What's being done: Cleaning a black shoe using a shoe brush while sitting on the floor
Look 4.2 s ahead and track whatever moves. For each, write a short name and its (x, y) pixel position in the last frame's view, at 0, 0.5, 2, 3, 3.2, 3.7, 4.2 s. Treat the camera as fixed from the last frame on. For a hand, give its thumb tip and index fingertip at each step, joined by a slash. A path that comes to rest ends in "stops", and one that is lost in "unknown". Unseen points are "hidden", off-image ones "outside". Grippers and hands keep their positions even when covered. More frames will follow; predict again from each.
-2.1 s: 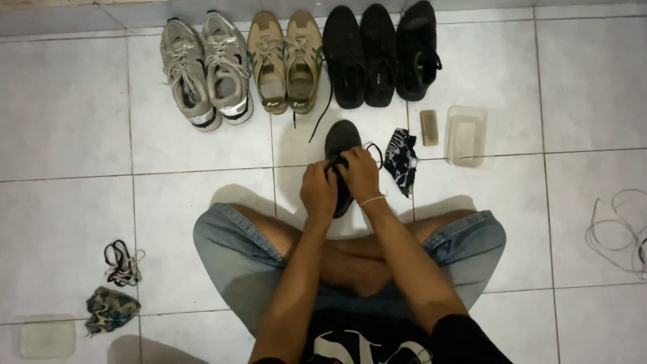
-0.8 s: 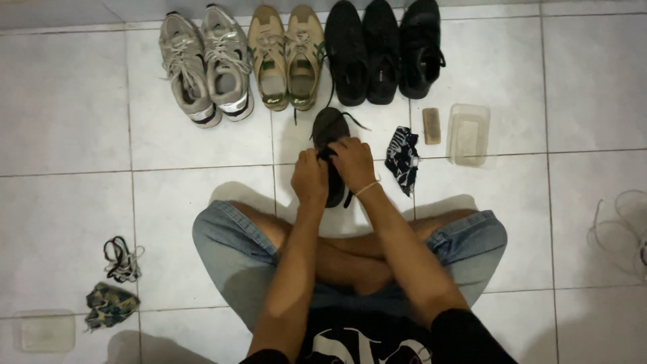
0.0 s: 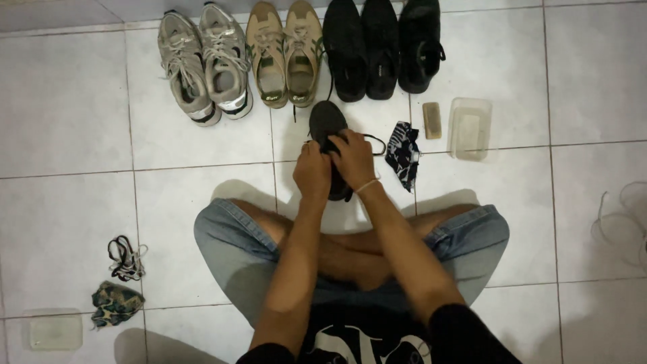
black shoelace: (370, 147) (364, 154) (375, 151) (320, 126) (309, 134) (302, 130) (312, 126)
left hand: (318, 157)/(317, 153) (323, 157)/(320, 146) (343, 127)/(344, 132) (299, 99)/(301, 98) (298, 116)/(278, 109) (345, 127)/(346, 136) (296, 118)/(300, 117)
right hand: (335, 154)/(334, 138) (375, 138)/(382, 131) (351, 156)/(355, 143) (348, 162)/(353, 149) (347, 163)/(352, 151) (346, 162)/(355, 147) (345, 160)/(349, 149)

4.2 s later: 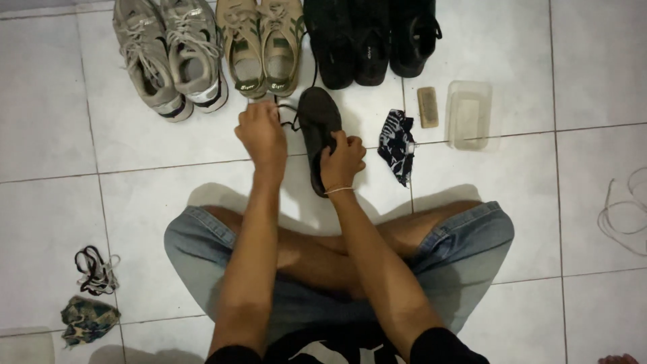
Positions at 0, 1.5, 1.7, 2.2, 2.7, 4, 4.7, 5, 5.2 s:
black shoelace: (289, 117) (282, 117) (284, 115) (282, 117) (286, 121) (292, 114) (361, 117) (350, 124) (372, 125)
left hand: (271, 108)/(275, 108) (308, 154)/(302, 138) (307, 145)/(306, 142) (300, 151)/(300, 141) (302, 151)/(299, 139) (308, 152)/(302, 135) (304, 151)/(298, 135) stops
right hand: (329, 150)/(333, 137) (315, 127)/(313, 121) (320, 131)/(318, 122) (316, 127)/(316, 126) (319, 132)/(316, 129) (321, 134)/(320, 131) (319, 133)/(318, 126) (364, 109)/(364, 108) (404, 100)/(403, 102)

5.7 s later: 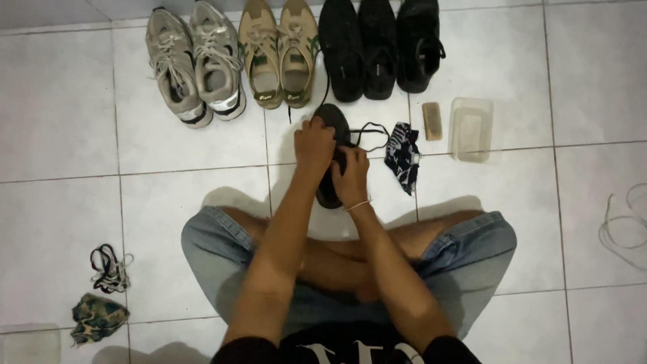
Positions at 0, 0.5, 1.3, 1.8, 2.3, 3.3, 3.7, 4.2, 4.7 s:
black shoelace: (368, 136) (358, 133) (333, 130) (309, 123) (283, 139) (280, 146) (270, 147) (281, 147) (279, 152)
left hand: (331, 135)/(329, 133) (302, 113)/(297, 115) (328, 57)/(323, 57) (268, 71)/(264, 77) (329, 128)/(333, 137) (335, 133)/(339, 140) (302, 107)/(304, 112) (315, 129)/(318, 135) (309, 141)/(310, 140)
right hand: (334, 162)/(338, 148) (337, 162)/(344, 145) (336, 165)/(341, 150) (338, 164)/(343, 150) (337, 166)/(342, 153) (332, 161)/(343, 152) (338, 163)/(344, 151) (336, 165)/(341, 151) (324, 144)/(332, 136)

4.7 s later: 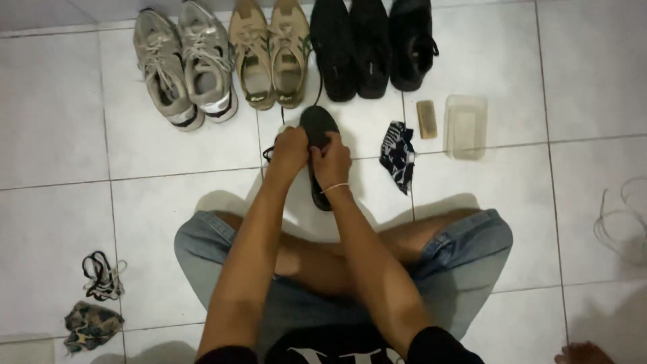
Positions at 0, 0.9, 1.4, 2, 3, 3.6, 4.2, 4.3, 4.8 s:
black shoe: (321, 157) (325, 158) (330, 161) (337, 160) (319, 166) (348, 158) (342, 140) (351, 134) (374, 151)
black shoelace: (270, 153) (251, 144) (286, 158) (277, 145) stops
wooden shoe brush: (427, 119) (427, 119) (427, 119) (427, 119) (430, 119) (537, 133) (497, 129) (491, 116) (373, 168)
left hand: (300, 142)/(301, 140) (291, 140)/(292, 129) (272, 105)/(275, 104) (331, 170)/(328, 154) (303, 172)/(337, 163) (344, 175)/(345, 162) (348, 166)/(340, 141) (359, 163)/(341, 133) (373, 194)/(364, 149)
right hand: (316, 145)/(323, 137) (319, 145)/(323, 143) (322, 145)/(327, 146) (359, 155)/(356, 151) (422, 128)/(444, 123) (532, 131)/(551, 120) (498, 125)/(508, 109) (492, 127)/(500, 103) (369, 178)/(386, 170)

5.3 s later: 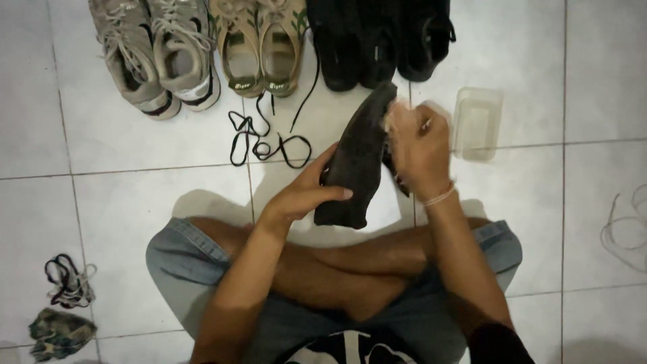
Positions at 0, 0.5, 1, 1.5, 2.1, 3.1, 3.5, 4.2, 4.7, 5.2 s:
black shoe: (357, 160) (356, 163) (342, 148) (346, 169) (350, 145) (337, 162) (337, 166) (339, 171) (337, 164) (336, 172)
wooden shoe brush: (412, 119) (426, 110) (360, 159) (379, 134) (326, 209) (397, 86) (396, 91) (361, 152) (406, 84) (363, 156)
left hand: (354, 199)/(341, 144) (348, 204)/(343, 150) (306, 136)/(338, 140) (323, 152)/(341, 160) (319, 153)/(328, 153) (320, 164)/(331, 161) (328, 177)/(334, 167) (320, 163)/(336, 167) (322, 159)/(337, 164) (323, 167)/(337, 166)
right hand: (390, 130)/(401, 111) (390, 127)/(411, 91) (345, 178)/(345, 143) (344, 146)/(357, 146) (310, 213)/(311, 198) (363, 115)/(384, 107) (352, 123)/(380, 105) (343, 172)/(351, 145) (378, 109)/(377, 90) (337, 163)/(342, 142)

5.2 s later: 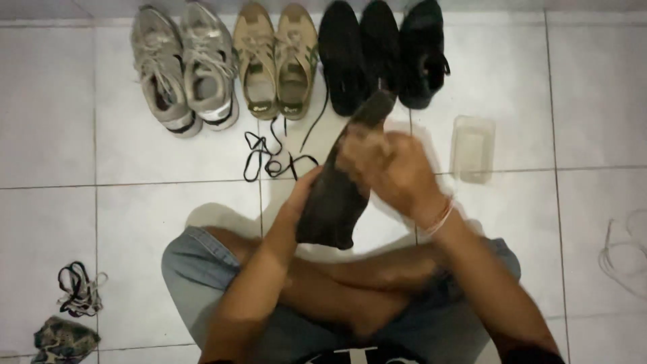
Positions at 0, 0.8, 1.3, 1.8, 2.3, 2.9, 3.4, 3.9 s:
black shoe: (342, 174) (346, 165) (348, 166) (349, 163) (355, 152) (355, 145) (358, 143) (361, 140)
wooden shoe brush: (368, 154) (394, 111) (386, 127) (357, 169) (342, 199) (321, 226) (324, 222) (334, 206)
left hand: (329, 169)/(343, 168) (328, 148)/(346, 156) (329, 150)/(347, 156) (325, 149)/(340, 154) (329, 143)/(345, 147) (324, 141)/(344, 146) (331, 131)/(349, 139) (331, 131)/(348, 135)
right hand: (342, 161)/(348, 141) (359, 133)/(379, 124) (360, 136)/(375, 151) (343, 176)/(347, 165) (333, 201)/(328, 206) (323, 239)/(306, 226) (326, 213)/(303, 208) (340, 196)/(323, 189)

